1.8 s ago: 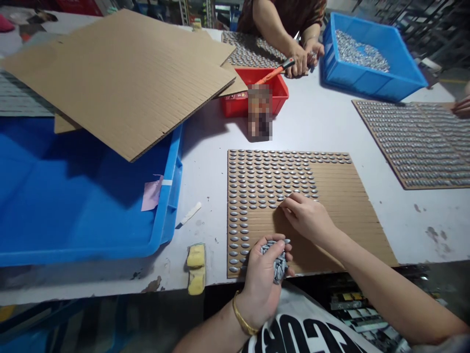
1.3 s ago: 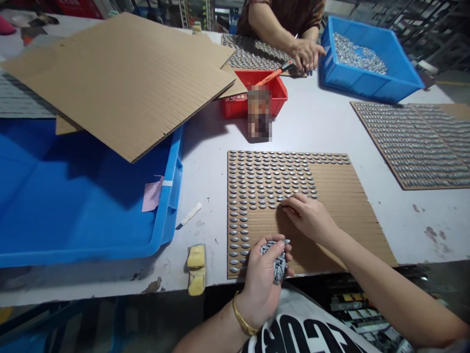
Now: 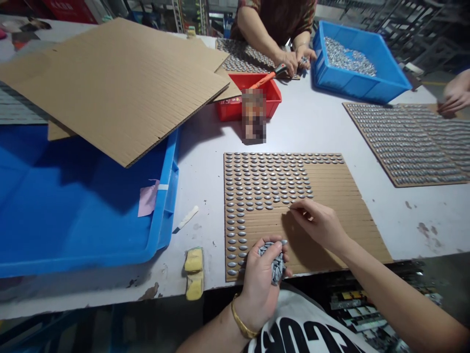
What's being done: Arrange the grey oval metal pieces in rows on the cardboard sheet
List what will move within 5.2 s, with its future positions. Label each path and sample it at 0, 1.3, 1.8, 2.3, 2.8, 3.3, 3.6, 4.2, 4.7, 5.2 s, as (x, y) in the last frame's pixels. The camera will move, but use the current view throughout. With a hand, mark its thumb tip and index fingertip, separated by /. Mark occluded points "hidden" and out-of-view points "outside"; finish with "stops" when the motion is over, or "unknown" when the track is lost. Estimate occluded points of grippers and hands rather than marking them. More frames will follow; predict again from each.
grey oval metal piece: (289, 208) hidden hidden hidden (281, 204) stops
right hand: (295, 211)/(292, 212) (277, 201)/(282, 202) unknown

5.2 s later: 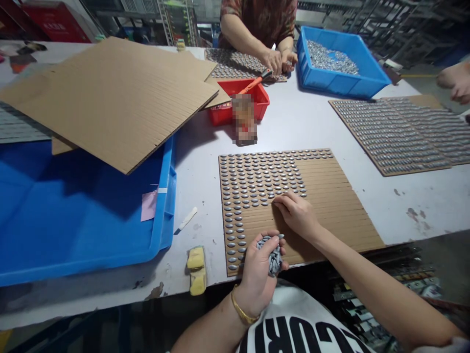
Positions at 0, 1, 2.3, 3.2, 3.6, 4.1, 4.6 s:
grey oval metal piece: (273, 202) (273, 202) (278, 208) (273, 213) (271, 207) (278, 207) (274, 208)
right hand: (279, 202)/(275, 203) (277, 202)/(274, 206) (284, 210)/(281, 212) (281, 218)/(277, 219) (279, 212)/(276, 213) (285, 212)/(283, 213) (282, 216)/(281, 217)

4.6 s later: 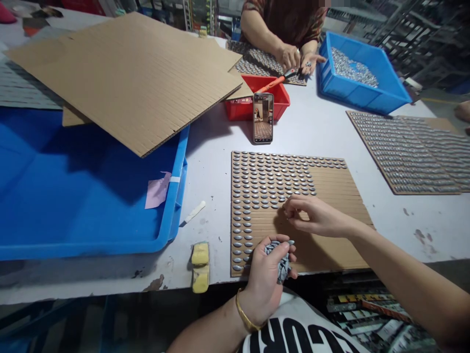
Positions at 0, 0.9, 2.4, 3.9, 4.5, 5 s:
right hand: (294, 221)/(293, 221) (287, 205)/(285, 207) (289, 207)/(289, 207) stops

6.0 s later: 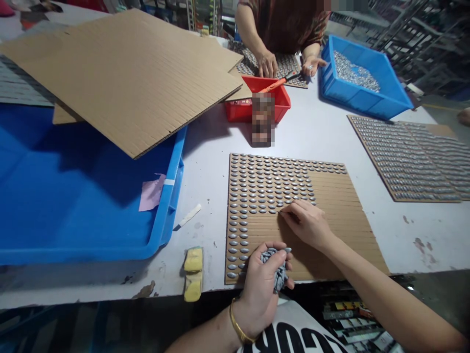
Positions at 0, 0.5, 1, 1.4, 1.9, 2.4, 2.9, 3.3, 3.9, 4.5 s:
handful of grey oval metal pieces: (277, 269) (277, 270) (277, 270) (277, 270) (277, 270) (274, 270) (268, 258) (264, 258) (300, 257) (292, 250)
grey oval metal piece: hidden hidden hidden hidden hidden hidden hidden hidden (310, 236) (291, 209)
left hand: (285, 252)/(283, 249) (285, 253)/(282, 249) (284, 252)/(282, 248) (285, 253)/(281, 248) (285, 253)/(281, 247) (284, 253)/(279, 248) (279, 250)/(277, 251) (276, 237)/(270, 235) (312, 237)/(303, 235) (292, 229)/(293, 227)
right hand: (286, 212)/(286, 217) (295, 207)/(290, 207) (285, 205)/(281, 207) (284, 205)/(283, 208) (283, 205)/(282, 208) (286, 177)/(276, 171) (278, 125)/(263, 115) (288, 212)/(276, 204) (322, 241)/(315, 241) (301, 214)/(291, 215)

